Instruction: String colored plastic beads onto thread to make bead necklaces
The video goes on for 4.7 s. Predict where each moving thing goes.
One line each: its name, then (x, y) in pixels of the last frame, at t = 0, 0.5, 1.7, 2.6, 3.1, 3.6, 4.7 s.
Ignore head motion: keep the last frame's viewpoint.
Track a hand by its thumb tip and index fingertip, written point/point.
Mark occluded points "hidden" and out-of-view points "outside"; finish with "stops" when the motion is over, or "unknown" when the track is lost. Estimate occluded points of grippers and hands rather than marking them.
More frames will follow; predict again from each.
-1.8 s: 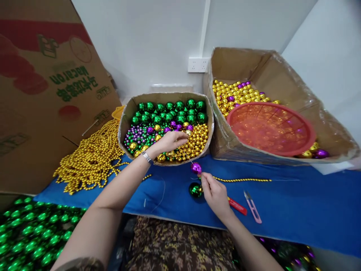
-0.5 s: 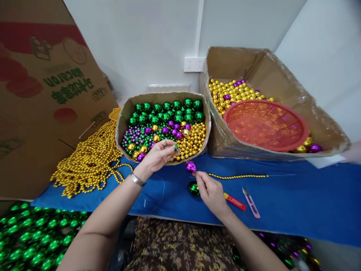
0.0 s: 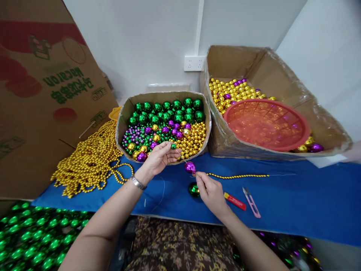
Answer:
long beading needle: (184, 159) (185, 160) (196, 172) (195, 175) hidden hidden hidden
medium purple bead: (190, 167) (190, 167) (191, 166) (191, 171) (196, 171) (191, 174) (188, 176)
small green bead: (173, 146) (180, 152) (186, 159) (185, 165) (192, 164) (186, 166) (181, 170)
medium gold bead: hidden hidden (170, 145) (177, 157) (187, 156) (179, 159) (174, 162)
small purple bead: hidden hidden hidden hidden hidden (158, 137) (168, 157)
left hand: (173, 143)/(173, 145) (177, 150)/(177, 146) (167, 141)/(171, 139) (179, 158)/(178, 150) (150, 139)/(154, 137) (158, 136)/(161, 133) (165, 153)/(168, 151)
right hand: (198, 177)/(193, 176) (198, 177)/(193, 175) (199, 176)/(194, 175) (197, 177)/(195, 174) (200, 175)/(200, 171) (197, 177)/(196, 171) (194, 181)/(193, 174)

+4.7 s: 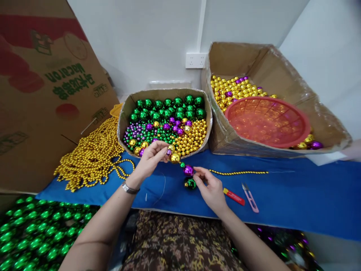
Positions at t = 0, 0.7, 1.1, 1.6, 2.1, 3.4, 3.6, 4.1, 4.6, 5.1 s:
long beading needle: hidden (177, 174) (170, 169) hidden hidden (191, 159) (186, 164) (189, 163) (189, 166) (198, 169)
partly strung bead necklace: (214, 172) (201, 178) (200, 187) (193, 201) (201, 182) (185, 172) stops
medium purple bead: (188, 171) (180, 178) (175, 183) hidden hidden (173, 178) stops
small green bead: (182, 165) hidden hidden hidden hidden (167, 182) stops
medium gold bead: (175, 158) (173, 181) hidden hidden hidden (168, 189) stops
small purple bead: (169, 152) hidden hidden hidden hidden (180, 204) stops
large green bead: (190, 183) (185, 180) hidden hidden hidden (187, 171) stops
large green bead: hidden hidden hidden hidden hidden (162, 128) (163, 136) (179, 151) (179, 155) (191, 164)
left hand: (167, 148)/(169, 146) (172, 173)/(173, 173) (166, 166)/(167, 167) (190, 180)/(190, 178) (179, 180)/(184, 172) (157, 122)/(165, 118) (157, 131)/(164, 126) (178, 153)/(176, 140) (178, 157)/(177, 145) (175, 148)/(177, 141)
right hand: (195, 176)/(193, 169) (191, 180)/(185, 170) (177, 179)/(171, 175) (190, 169)/(184, 170) outside (199, 170)/(192, 165) (195, 174)/(188, 169) (196, 172)/(190, 169) (197, 176)/(191, 173) (200, 175)/(195, 173)

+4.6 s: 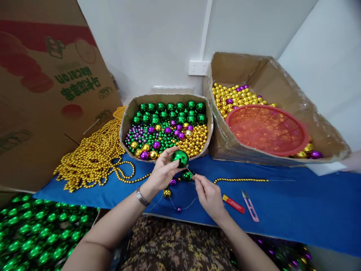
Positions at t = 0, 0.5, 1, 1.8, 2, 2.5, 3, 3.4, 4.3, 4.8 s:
long beading needle: (190, 171) (198, 174) (201, 174) (184, 160) (184, 160) (186, 164) (188, 169) (187, 169) (185, 169) (184, 174)
partly strung bead necklace: (186, 177) (186, 177) (187, 175) (185, 178) (185, 178) (201, 179) (187, 176) stops
large green bead: (180, 159) (192, 168) (196, 167) (191, 170) (191, 170) (194, 190) stops
medium purple bead: hidden hidden hidden hidden hidden hidden hidden (163, 141) (169, 154) (174, 163)
left hand: (180, 161)/(178, 149) (177, 152)/(178, 145) (187, 146)/(188, 146) (178, 147)/(178, 147) (179, 148)/(178, 148) (191, 180)/(192, 181) (174, 151)/(176, 148) (166, 143)/(166, 138) (167, 151)/(170, 146) (178, 165)/(176, 157)
right hand: (197, 181)/(191, 177) (200, 180)/(195, 178) (203, 179)/(199, 177) (201, 181)/(196, 179) (201, 182)/(196, 179) (202, 194)/(201, 196) (194, 181)/(188, 178) (195, 181)/(189, 178) (196, 183)/(190, 179) (195, 184)/(188, 182)

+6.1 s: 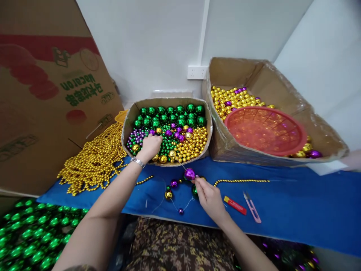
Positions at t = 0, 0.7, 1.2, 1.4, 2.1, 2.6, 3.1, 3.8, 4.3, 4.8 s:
long beading needle: (184, 169) (185, 166) (198, 176) (197, 177) (196, 177) (182, 163) (183, 164) hidden hidden hidden
small green bead: hidden (176, 153) (189, 164) (187, 165) (187, 164) (185, 167) (185, 168) (192, 169) (184, 170) (183, 170)
medium gold bead: hidden hidden hidden (174, 151) (181, 157) (177, 156) (177, 158) (188, 160) (178, 163) (176, 163)
small purple bead: hidden hidden hidden hidden hidden hidden hidden hidden (159, 139) (168, 152)
left hand: (159, 142)/(161, 142) (176, 154)/(175, 150) (177, 157)/(179, 149) (175, 154)/(178, 147) (181, 161)/(183, 154) (179, 160)/(173, 148) (179, 164)/(174, 150) (150, 140)/(152, 139) (158, 138)/(160, 136) (167, 151)/(168, 148)
right hand: (197, 183)/(192, 181) (198, 182)/(192, 181) (200, 181)/(194, 179) (199, 181)/(194, 181) (197, 180)/(193, 178) (196, 181)/(194, 181) (197, 181)/(194, 181) (198, 182)/(200, 173) (194, 183)/(194, 174) (194, 184)/(194, 174)

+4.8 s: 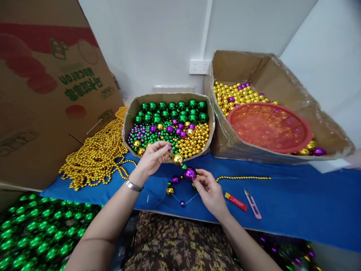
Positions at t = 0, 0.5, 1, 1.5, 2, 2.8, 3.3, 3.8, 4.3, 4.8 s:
long beading needle: hidden hidden hidden (217, 165) hidden hidden (253, 147) (210, 158) (195, 163) (191, 166)
partly strung bead necklace: (183, 178) (201, 177) (206, 190) (194, 179) (192, 175) (190, 170) stops
medium purple bead: (190, 174) (199, 193) hidden hidden hidden hidden (158, 186) stops
small green bead: (184, 167) hidden hidden hidden hidden hidden (168, 185) stops
medium gold bead: (178, 160) (191, 183) (202, 193) hidden hidden hidden (175, 183) stops
small purple bead: (170, 148) (188, 179) hidden hidden hidden (174, 185) (181, 179) stops
large green bead: hidden hidden hidden hidden hidden hidden hidden (184, 119) (178, 136) (177, 148)
left hand: (169, 147)/(170, 145) (188, 178)/(188, 177) (206, 172)/(207, 173) (220, 209)/(219, 202) (182, 189)/(184, 188) (176, 187)/(175, 176) (188, 122)/(186, 116) (187, 122)/(186, 115) (175, 134)/(178, 127) (181, 156)/(176, 138)
right hand: (196, 181)/(195, 171) (202, 197)/(199, 186) (209, 189)/(203, 179) (219, 181)/(210, 179) (316, 171)/(304, 170) (360, 172)/(343, 168) (240, 171)/(235, 162) (213, 174)/(207, 168) (204, 180)/(198, 174) (203, 184)/(196, 178)

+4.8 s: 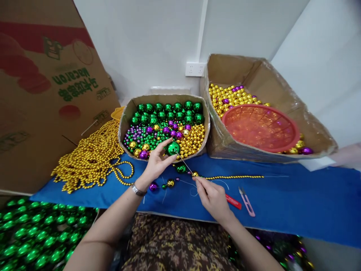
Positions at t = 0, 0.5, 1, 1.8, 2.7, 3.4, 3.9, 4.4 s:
long beading needle: (187, 166) (188, 172) (190, 173) (191, 156) (184, 162) hidden hidden (188, 167)
large green bead: (173, 148) (179, 159) (180, 164) (198, 168) (191, 171) (189, 178) (189, 182) (191, 194)
small gold bead: hidden hidden hidden hidden (177, 153) (185, 172) hidden hidden
left hand: (176, 156)/(172, 139) (177, 162)/(177, 154) (182, 172)/(175, 150) (193, 151)/(198, 151) (177, 153)/(179, 149) (186, 168)/(187, 168) (191, 174)/(194, 173) (149, 154)/(148, 148)
right hand: (198, 183)/(191, 177) (196, 183)/(189, 179) (197, 183)/(192, 177) (205, 180)/(201, 176) (199, 183)/(195, 181) (194, 187)/(191, 191) (194, 182)/(190, 174) (196, 181)/(190, 178)

